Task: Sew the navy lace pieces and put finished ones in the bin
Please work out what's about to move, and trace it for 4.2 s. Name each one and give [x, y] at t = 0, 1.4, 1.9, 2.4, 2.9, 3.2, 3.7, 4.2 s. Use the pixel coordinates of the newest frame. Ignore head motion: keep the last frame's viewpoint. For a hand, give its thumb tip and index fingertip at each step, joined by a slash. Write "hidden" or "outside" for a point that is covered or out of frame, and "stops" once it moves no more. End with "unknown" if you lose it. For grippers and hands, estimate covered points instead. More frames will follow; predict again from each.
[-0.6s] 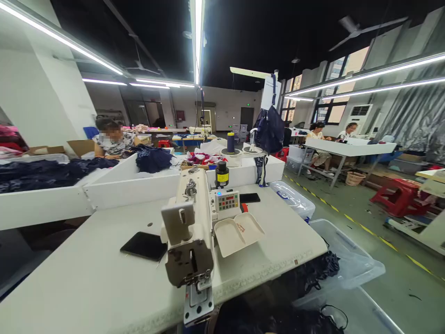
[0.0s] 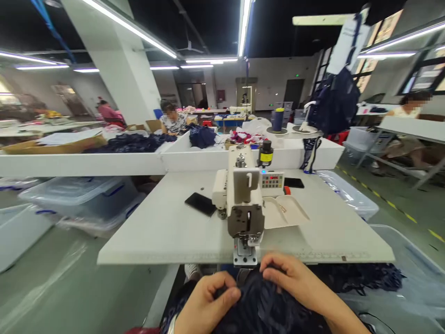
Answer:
navy lace bra: [263, 304] [206, 284] [151, 327] outside [181, 322] [152, 329] stops
navy lace bra: hidden hidden hidden hidden [264, 311] [267, 327] [259, 309] [258, 284]
left hand: [240, 287]/[231, 304] [246, 274]/[251, 256] [253, 289]/[252, 264] [182, 312]/[187, 289] outside/[172, 331] [257, 333]/[250, 332] [254, 305]/[252, 314] [238, 280]/[249, 262]

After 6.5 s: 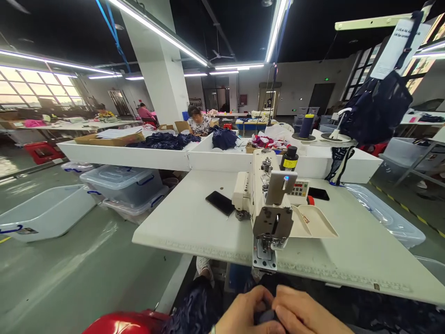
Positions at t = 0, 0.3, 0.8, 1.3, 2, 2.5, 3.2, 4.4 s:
navy lace bra: [268, 317] [271, 304] [273, 289] [269, 281] [256, 299] [224, 323] [189, 309] [189, 309]
navy lace bra: hidden hidden hidden hidden hidden hidden [271, 320] [281, 305]
left hand: outside/[279, 315] [254, 265]/[256, 263] [266, 277]/[273, 263] [266, 276]/[273, 260] [273, 324]/[270, 284] [215, 306]/[212, 290] [262, 325]/[259, 298] [275, 292]/[269, 301]
right hand: [278, 306]/[279, 328] [279, 250]/[275, 247] [271, 239]/[265, 225] [269, 238]/[267, 230] unknown

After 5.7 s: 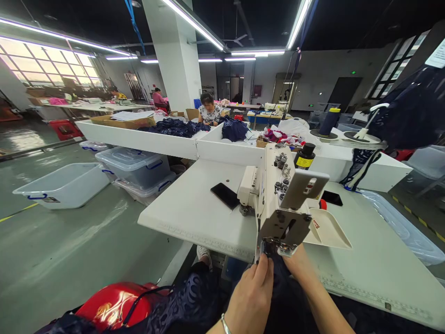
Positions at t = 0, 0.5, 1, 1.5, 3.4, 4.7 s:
navy lace bra: [284, 295] [281, 283] [240, 285] [283, 331] [281, 296] [195, 296]
left hand: [263, 281]/[271, 262] [272, 292]/[279, 284] [221, 263]/[221, 259] outside [269, 276]/[276, 261] [160, 295]/[173, 274]
right hand: [275, 233]/[268, 224] [284, 287]/[285, 278] unknown

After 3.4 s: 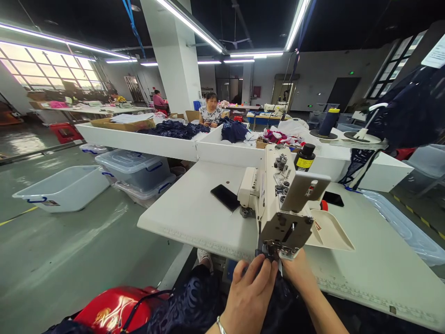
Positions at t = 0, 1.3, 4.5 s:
navy lace bra: [284, 302] [196, 301] hidden
left hand: [270, 280]/[278, 265] [160, 301]/[173, 278] [260, 239]/[259, 224]
right hand: [276, 242]/[271, 229] [235, 307]/[232, 306] outside

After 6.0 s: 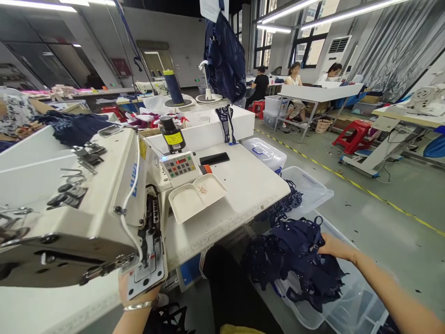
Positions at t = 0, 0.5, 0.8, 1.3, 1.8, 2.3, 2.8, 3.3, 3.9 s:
bundle of navy lace bras: [293, 260] [230, 306] [230, 306] [230, 304] [234, 289] [217, 305] [217, 305] hidden hidden
navy lace bra: hidden hidden hidden hidden hidden [211, 317] outside outside [174, 307]
right hand: [313, 250]/[308, 246] [228, 278]/[225, 261] [198, 274]/[198, 262] [252, 271]/[250, 251] [213, 313]/[210, 284] [225, 301]/[218, 296] [187, 320]/[187, 318] [147, 285]/[157, 279] [144, 255]/[143, 241]

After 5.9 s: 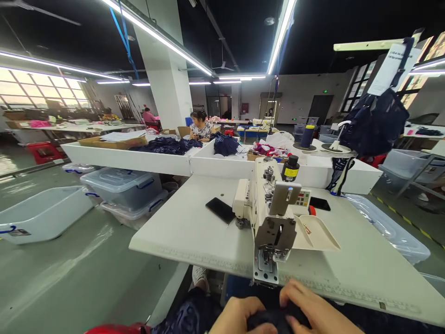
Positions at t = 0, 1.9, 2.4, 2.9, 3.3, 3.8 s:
navy lace bra: [273, 320] [274, 288] [255, 294] [194, 319] [187, 330] [188, 330]
left hand: [276, 332]/[269, 327] [270, 284]/[273, 271] [275, 325]/[272, 291] [165, 312]/[179, 284] outside outside/[274, 333]

